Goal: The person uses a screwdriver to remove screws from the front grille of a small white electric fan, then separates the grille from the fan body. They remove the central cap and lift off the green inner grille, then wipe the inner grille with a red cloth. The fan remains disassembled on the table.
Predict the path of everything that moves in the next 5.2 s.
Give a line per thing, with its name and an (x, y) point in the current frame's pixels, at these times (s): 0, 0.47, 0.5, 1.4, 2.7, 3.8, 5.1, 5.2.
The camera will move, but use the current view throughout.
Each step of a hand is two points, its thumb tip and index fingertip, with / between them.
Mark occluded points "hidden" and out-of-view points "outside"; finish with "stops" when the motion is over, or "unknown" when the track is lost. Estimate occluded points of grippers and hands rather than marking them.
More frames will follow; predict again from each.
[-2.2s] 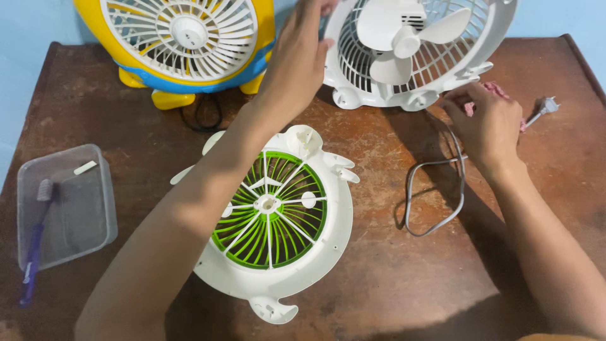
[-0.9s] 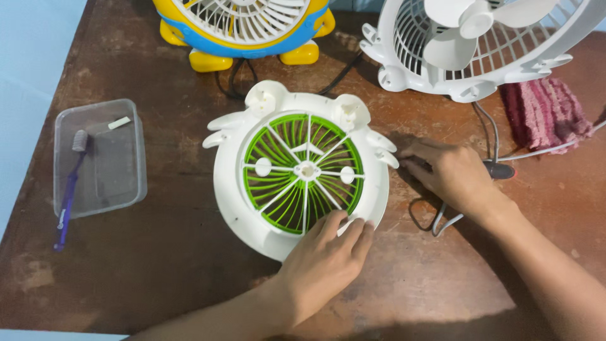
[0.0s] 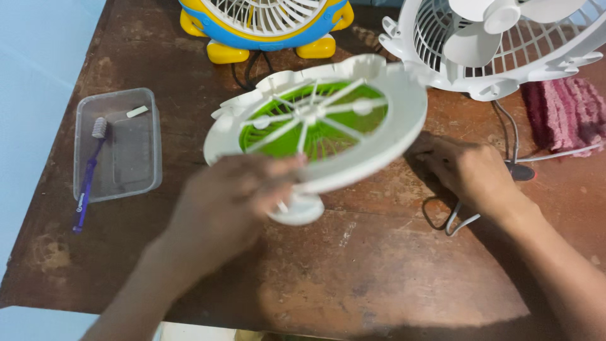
white front fan cover with green grille: (312, 123) (308, 42) (309, 37) (293, 33) (278, 67) (294, 150) stops
round white center cap: hidden (331, 71) (332, 66) (305, 51) (293, 79) hidden (294, 141) (294, 141)
left hand: (281, 191)/(290, 183) (251, 38)/(252, 23) (252, 30)/(254, 20) outside/(222, 7) outside (320, 163)/(329, 149) (114, 117)/(118, 114) (108, 122)/(116, 118)
right hand: (430, 161)/(425, 144) (424, 133)/(418, 121) (419, 129)/(414, 117) (346, 122)/(345, 113) (351, 176)/(355, 160) (341, 171)/(341, 156) (195, 88)/(174, 72) (194, 88)/(175, 72)

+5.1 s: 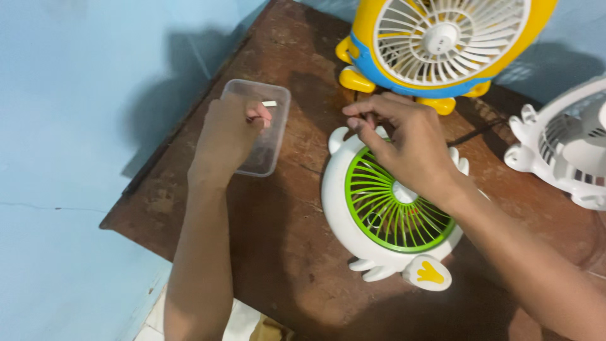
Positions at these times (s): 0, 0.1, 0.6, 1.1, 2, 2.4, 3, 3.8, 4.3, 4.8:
white fan body with blades: (578, 147) (578, 147) (578, 147) (578, 147) (578, 147) (578, 147) (578, 147) outside outside outside
red and black screwdriver: hidden hidden hidden (487, 163) (584, 215) (602, 298) outside outside outside outside
left hand: (263, 120)/(266, 118) (254, 121)/(260, 119) (243, 118)/(252, 117) (301, 115)/(300, 105) (414, 221)/(418, 190) (408, 205)/(414, 180) (510, 199)/(511, 151) outside/(603, 87) outside (605, 113)/(591, 107)
right hand: (361, 127)/(350, 109) (360, 126)/(349, 108) (367, 125)/(363, 107) (550, 118)/(564, 70) (546, 211)/(548, 187) (568, 300)/(560, 262) outside outside outside outside

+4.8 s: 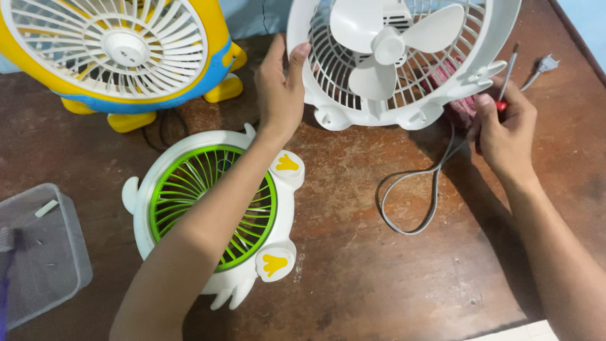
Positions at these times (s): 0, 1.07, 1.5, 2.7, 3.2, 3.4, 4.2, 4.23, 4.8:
white fan body with blades: (390, 45) (397, 60) (394, 57) (378, 62) (374, 70) stops
red and black screwdriver: (500, 105) (499, 104) (486, 105) (515, 157) (497, 162) stops
round white center cap: (200, 220) (200, 220) (200, 220) (200, 220) (200, 220) (200, 220) (200, 220) (200, 220) (254, 230)
left hand: (305, 44)/(306, 40) (303, 96)/(300, 87) (302, 95)/(297, 88) (287, 95)/(276, 85) (253, 129)/(237, 100) (206, 179)/(188, 154) (239, 211)/(238, 187) (238, 210)/(238, 186) (240, 203)/(242, 182)
right hand: (482, 91)/(478, 82) (476, 88)/(473, 98) (430, 116)/(489, 91) (511, 121)/(533, 111) (506, 124)/(525, 108) (467, 147)/(469, 142) (252, 257)/(259, 213) (252, 258)/(259, 213) (251, 250)/(258, 218)

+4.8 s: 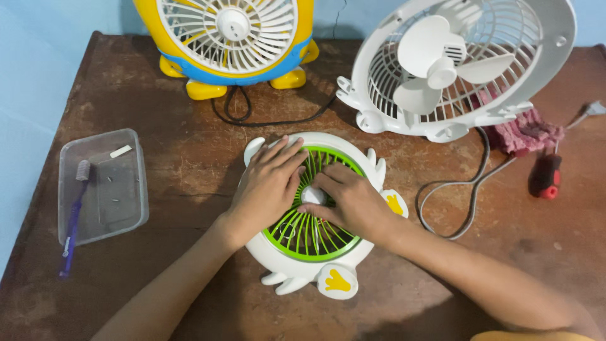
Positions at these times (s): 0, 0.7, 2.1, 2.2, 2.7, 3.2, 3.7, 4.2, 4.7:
left hand: (299, 173)/(304, 155) (303, 172)/(307, 156) (287, 168)/(289, 159) (287, 169)/(289, 159) stops
right hand: (305, 214)/(316, 188) (320, 217)/(317, 191) (302, 214)/(299, 186) (307, 212)/(296, 186) (308, 212)/(294, 184) (308, 213)/(293, 182) (309, 213)/(294, 179) (307, 217)/(303, 177) (305, 218)/(306, 179)

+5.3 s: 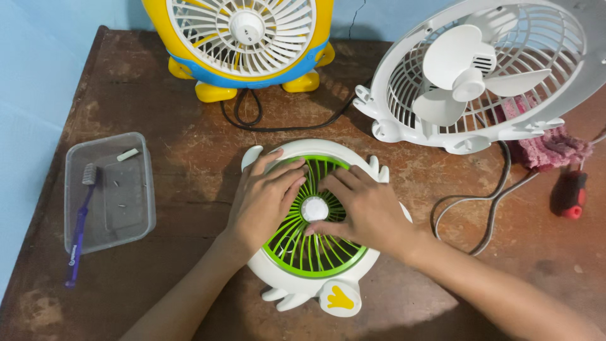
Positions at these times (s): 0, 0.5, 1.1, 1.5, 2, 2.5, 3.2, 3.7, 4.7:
round white center cap: (314, 209) (315, 210) (316, 209) (316, 212) (416, 178) (460, 176) stops
left hand: (302, 185)/(304, 172) (303, 185)/(305, 170) (300, 188)/(306, 169) (299, 189)/(306, 170) (313, 170)/(300, 153) (315, 164)/(291, 151) (305, 162)/(300, 154) (307, 163)/(295, 158) (319, 193)/(298, 165)
right hand: (312, 234)/(324, 188) (318, 238)/(317, 193) (316, 247)/(307, 183) (317, 235)/(303, 188) (414, 200)/(426, 153) (453, 196)/(460, 173) (349, 198)/(346, 177) (347, 192)/(346, 161) (344, 195)/(348, 160)

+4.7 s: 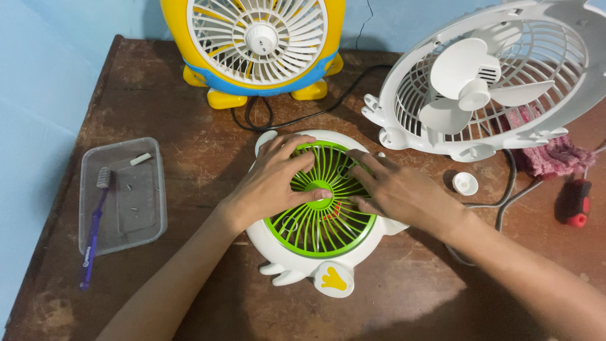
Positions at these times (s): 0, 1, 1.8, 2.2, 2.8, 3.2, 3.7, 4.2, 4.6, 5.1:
white front fan cover with green grille: (320, 201) (318, 205) (317, 209) (315, 218) (319, 218) (314, 219) stops
left hand: (329, 200)/(307, 174) (324, 205)/(300, 160) (324, 213)/(311, 191) (321, 210)/(315, 187) (327, 219)/(316, 155) (326, 219)/(308, 152) (315, 216)/(309, 153) (317, 211)/(304, 154) (314, 212)/(303, 154) (314, 212)/(295, 156)
right hand: (353, 203)/(357, 169) (371, 210)/(354, 168) (364, 186)/(358, 153) (361, 191)/(354, 161) (353, 178)/(354, 170) (334, 196)/(349, 165) (329, 215)/(342, 157) stops

